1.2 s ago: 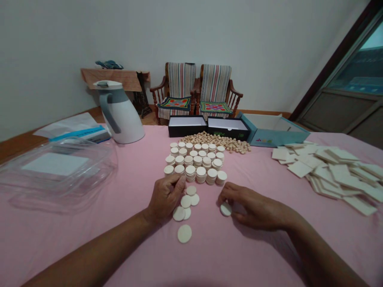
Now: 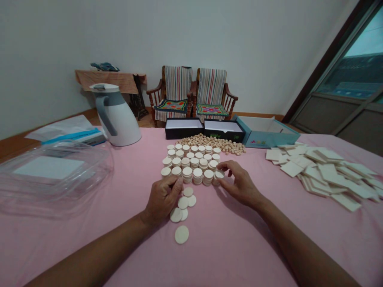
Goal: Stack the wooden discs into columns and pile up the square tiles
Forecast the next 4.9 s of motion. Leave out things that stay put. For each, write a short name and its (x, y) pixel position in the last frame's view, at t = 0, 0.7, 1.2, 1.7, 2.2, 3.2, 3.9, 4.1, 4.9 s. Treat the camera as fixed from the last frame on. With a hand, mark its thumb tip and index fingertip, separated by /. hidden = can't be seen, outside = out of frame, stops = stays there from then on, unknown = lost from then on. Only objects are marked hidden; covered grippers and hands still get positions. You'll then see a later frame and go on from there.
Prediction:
round wooden disc: (188, 191) (188, 191) hidden hidden hidden (177, 201) (164, 196) (165, 195) hidden
round wooden disc: (176, 214) (176, 214) (176, 214) (176, 214) (176, 214) (176, 214) (176, 214) (176, 215) (164, 193)
left hand: (183, 181)/(180, 194) (183, 183)/(180, 195) (195, 203)/(199, 197) (195, 205)/(201, 199) (196, 209)/(203, 199) (177, 207)/(180, 195) (164, 204)/(168, 196) (172, 219)/(176, 206) (167, 199)/(169, 191)
right hand: (220, 180)/(218, 170) (230, 169)/(228, 169) (228, 173)/(226, 172) (227, 174)/(226, 173) (227, 174)/(226, 173) stops

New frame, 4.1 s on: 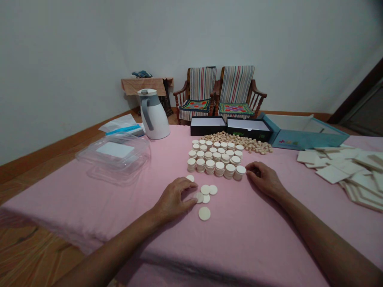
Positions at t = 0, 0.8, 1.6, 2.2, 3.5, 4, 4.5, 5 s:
round wooden disc: (199, 197) (189, 178) (190, 176) (190, 175) (190, 175) hidden hidden hidden
round wooden disc: (205, 190) (205, 190) (205, 190) (204, 190) (205, 196) (193, 177) stops
round wooden disc: (206, 199) (206, 199) (206, 199) (206, 199) (205, 199) (193, 178) (190, 176) (190, 176)
left hand: (195, 199)/(199, 189) (191, 182)/(193, 176) (189, 181)/(187, 180) (205, 194)/(211, 190) (203, 204)/(214, 198) (194, 184)/(197, 174) (189, 178)/(194, 172) (188, 179)/(194, 173)

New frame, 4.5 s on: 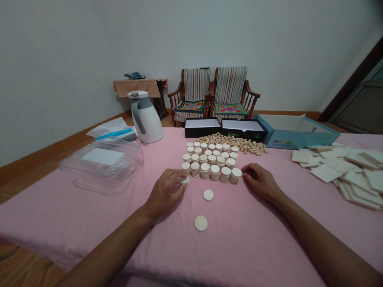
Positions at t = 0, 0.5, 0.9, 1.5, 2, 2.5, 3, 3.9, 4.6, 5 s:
round wooden disc: (201, 223) (201, 223) (201, 223) (199, 215) (181, 179) (184, 179) (184, 179) hidden hidden hidden
round wooden disc: (208, 195) (208, 195) (208, 195) (208, 195) (208, 195) (208, 195) (210, 196) (182, 175) (183, 178) (183, 178)
left hand: (184, 184)/(188, 178) (183, 185)/(188, 179) (187, 191)/(191, 185) (195, 220)/(204, 211) (181, 184)/(182, 177) (188, 188)/(192, 185) (208, 200)/(216, 198) (182, 180)/(183, 176) (186, 185)/(178, 183) (185, 185)/(177, 188)

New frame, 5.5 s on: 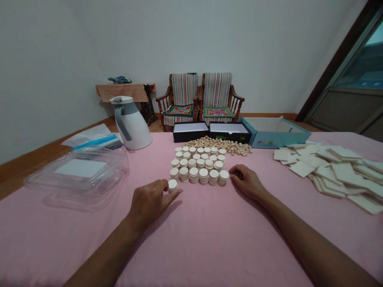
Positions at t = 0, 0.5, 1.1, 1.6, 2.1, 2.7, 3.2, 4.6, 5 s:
stack of wooden discs: (223, 152) (223, 152) (223, 152) (223, 152) (221, 152) (230, 153) (226, 181) (184, 187) (183, 187)
left hand: (179, 191)/(166, 194) (192, 203)/(183, 209) (231, 214)/(225, 212) (229, 211)/(224, 213) (228, 213)/(224, 214) (229, 214)/(225, 214) (214, 221)/(212, 221) (179, 204)/(184, 204) (180, 204)/(185, 201)
right hand: (234, 176)/(231, 174) (234, 176)/(231, 174) (234, 173)/(230, 171) (235, 158)/(231, 154) (222, 158)/(221, 154) (232, 159)/(227, 153) (232, 190)/(224, 181) (198, 198)/(193, 196) (196, 200)/(190, 201)

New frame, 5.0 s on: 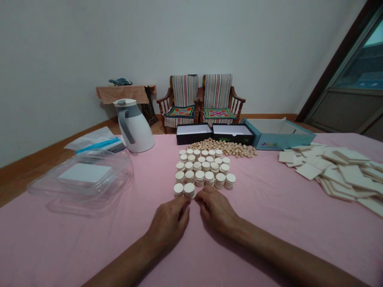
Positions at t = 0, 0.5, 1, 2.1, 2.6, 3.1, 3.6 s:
stack of wooden discs: (226, 161) (226, 161) (227, 163) (234, 182) (204, 194) (203, 193) (201, 188)
left hand: (187, 209)/(192, 205) (187, 208)/(190, 208) (187, 208)/(190, 209) (187, 209)/(190, 209) (188, 213)/(193, 211) (189, 215)/(197, 210) (191, 217)/(199, 210)
right hand: (203, 204)/(197, 205) (235, 163)/(232, 160) (226, 170)/(225, 166) (237, 192)/(235, 187) (204, 200)/(204, 193) (211, 204)/(208, 197) (213, 211)/(205, 207)

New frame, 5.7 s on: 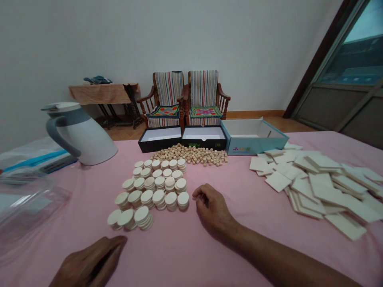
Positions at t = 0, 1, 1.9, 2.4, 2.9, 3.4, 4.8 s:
pile of square wooden tiles: (314, 183) (314, 183) (318, 183) (314, 187) (306, 192) (307, 187) (287, 187)
right hand: (203, 203)/(195, 199) (309, 160)/(305, 154) (280, 161)/(281, 158) (252, 171)/(252, 167) (222, 169)/(222, 169) (242, 158)/(242, 154) (297, 157)/(301, 156)

